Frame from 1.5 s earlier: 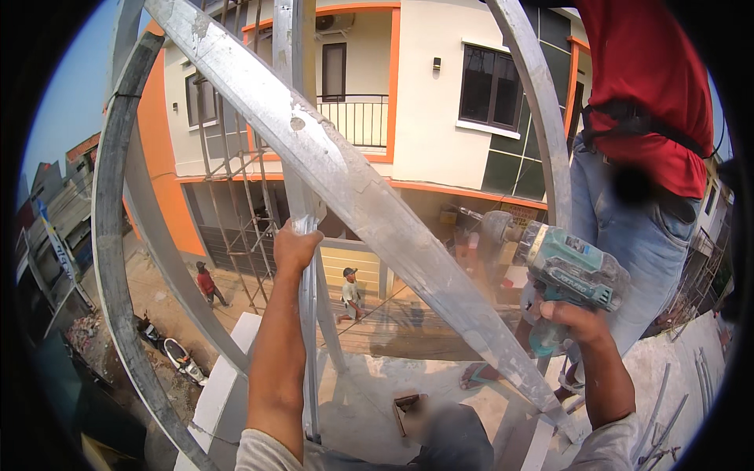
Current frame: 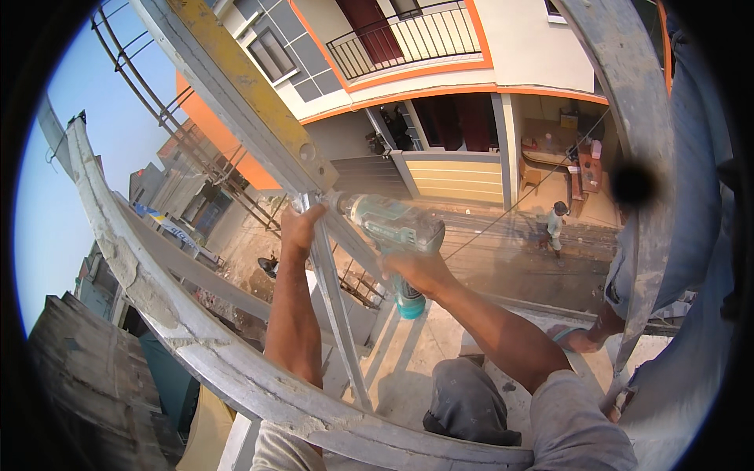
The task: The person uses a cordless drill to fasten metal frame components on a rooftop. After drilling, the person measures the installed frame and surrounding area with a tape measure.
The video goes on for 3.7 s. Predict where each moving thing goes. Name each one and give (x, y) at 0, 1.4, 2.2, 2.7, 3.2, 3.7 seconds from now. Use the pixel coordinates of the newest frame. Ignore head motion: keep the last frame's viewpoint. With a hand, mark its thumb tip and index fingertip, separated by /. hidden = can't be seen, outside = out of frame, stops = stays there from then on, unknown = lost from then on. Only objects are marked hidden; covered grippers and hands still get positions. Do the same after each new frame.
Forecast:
teal cordless drill: (398, 226) (409, 202) (411, 220) (412, 231) (428, 237) (428, 239)
right hand: (386, 260)/(383, 271) (403, 236)/(397, 225) (404, 250)/(400, 244) (399, 262)/(394, 255) (418, 269)/(406, 259) (421, 272)/(405, 259)

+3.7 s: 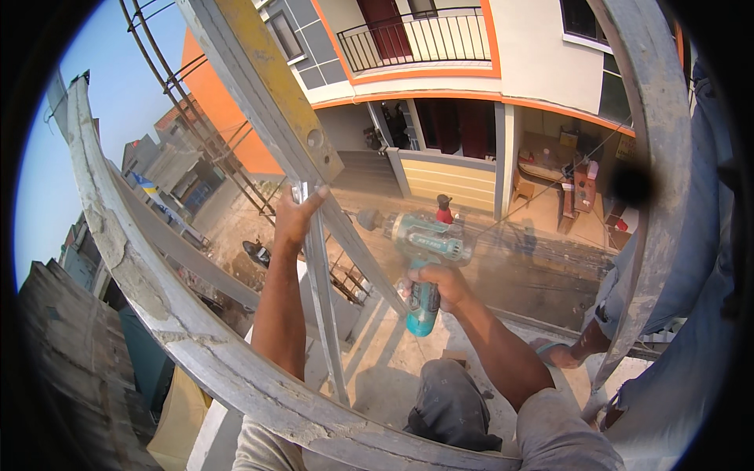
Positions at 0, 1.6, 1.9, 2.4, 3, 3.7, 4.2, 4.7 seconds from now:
teal cordless drill: (426, 240) (433, 243) (435, 247) (446, 249) (452, 254) (450, 259) (424, 235) (421, 231)
shiny narrow metal channel: (322, 292) (309, 219) (310, 221) (310, 221) (310, 221) (310, 221) (319, 289) (319, 288)
small metal screw: hidden hidden (341, 224) (350, 233) (353, 239) (353, 249) hidden hidden
left hand: (325, 190)/(308, 181) (316, 224)/(289, 211) (338, 229)/(347, 224) (342, 241)/(343, 236) (344, 241)/(348, 237) (341, 243)/(352, 246) (300, 189)/(286, 185) (305, 177)/(312, 174)
right hand: (416, 274)/(401, 258) (423, 281)/(403, 269) (424, 286)/(404, 272) (438, 288)/(419, 271) (442, 291)/(422, 279) (444, 296)/(436, 280) (410, 271)/(406, 263) (404, 265)/(398, 256)

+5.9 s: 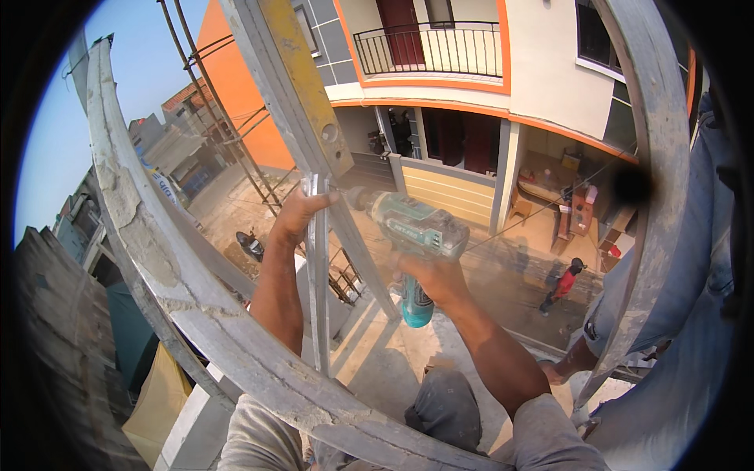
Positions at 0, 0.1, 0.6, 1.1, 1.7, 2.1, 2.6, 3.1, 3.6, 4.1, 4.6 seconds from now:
teal cordless drill: (418, 226) (419, 224) (411, 223) (412, 217) (413, 201) stops
right hand: (397, 258)/(394, 237) (398, 256)/(395, 237) (393, 253)/(389, 233) (394, 249)/(390, 227) (400, 240)/(395, 223) (400, 243)/(389, 214) (398, 245)/(390, 216) (398, 240)/(395, 226) stops

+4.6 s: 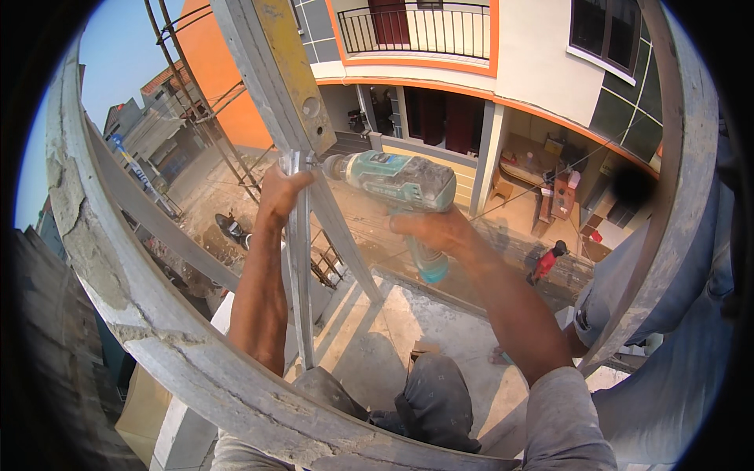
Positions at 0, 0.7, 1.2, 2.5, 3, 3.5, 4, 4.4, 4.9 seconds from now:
right hand: (389, 225)/(384, 206) (388, 224)/(383, 205) (389, 225)/(383, 207) (388, 225)/(382, 197) (389, 225)/(381, 193) stops

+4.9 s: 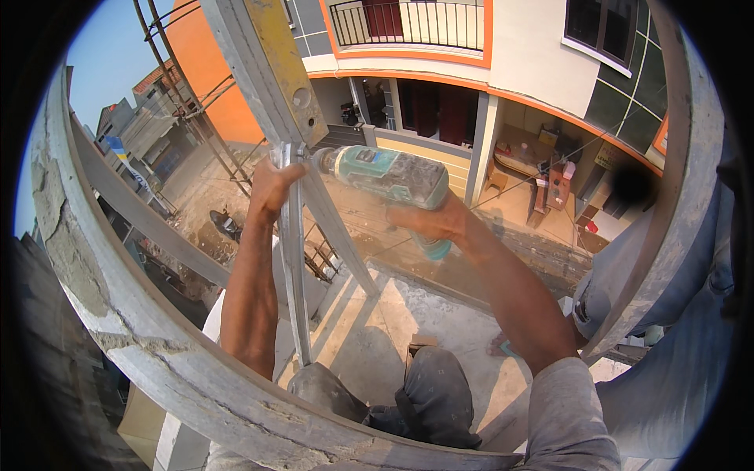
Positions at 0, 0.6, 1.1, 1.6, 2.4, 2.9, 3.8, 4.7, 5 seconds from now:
teal cordless drill: (391, 178) (386, 181) (377, 184) (380, 174) (374, 186) (379, 185) (461, 235) (629, 407) (633, 416)
left hand: (304, 168)/(302, 161) (302, 168)/(301, 162) (300, 169)/(301, 163) (301, 169)/(301, 162) (300, 168)/(299, 163) (301, 169)/(299, 160) (302, 169)/(281, 160) (439, 364)/(437, 362) (442, 371)/(439, 365)
right hand: (386, 217)/(377, 183) (385, 216)/(373, 189) (378, 216)/(374, 191) (380, 208)/(382, 178) (385, 212)/(377, 182) (387, 211)/(382, 180) (443, 264)/(448, 234) (587, 428)/(603, 420) (595, 427)/(608, 420)

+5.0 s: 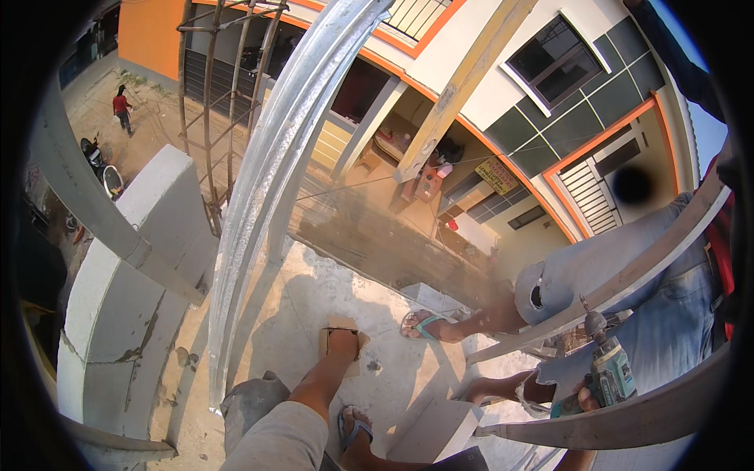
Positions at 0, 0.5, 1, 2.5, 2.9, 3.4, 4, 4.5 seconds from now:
teal cordless drill: (610, 372) (596, 365) (587, 340) (440, 462) (438, 446) (370, 451) (308, 261) (257, 125)
shiny narrow metal channel: (259, 188) (259, 188) (259, 188) (259, 188) (259, 188) (259, 188) (238, 240) (230, 290)
small metal screw: hidden hidden hidden (331, 335) (350, 298) (337, 241) hidden hidden
left hand: (352, 353)/(347, 347) (349, 354)/(346, 346) (355, 352)/(356, 347) (311, 316)/(338, 306) (322, 277)/(356, 281) (319, 206)/(358, 234) outside/(343, 1) outside/(369, 17)
right hand: (584, 386)/(585, 380) (573, 391)/(577, 383) (572, 404)/(578, 392) outside/(403, 461) (387, 466)/(398, 445) outside/(349, 411) (229, 354)/(384, 156) (220, 218)/(367, 83)

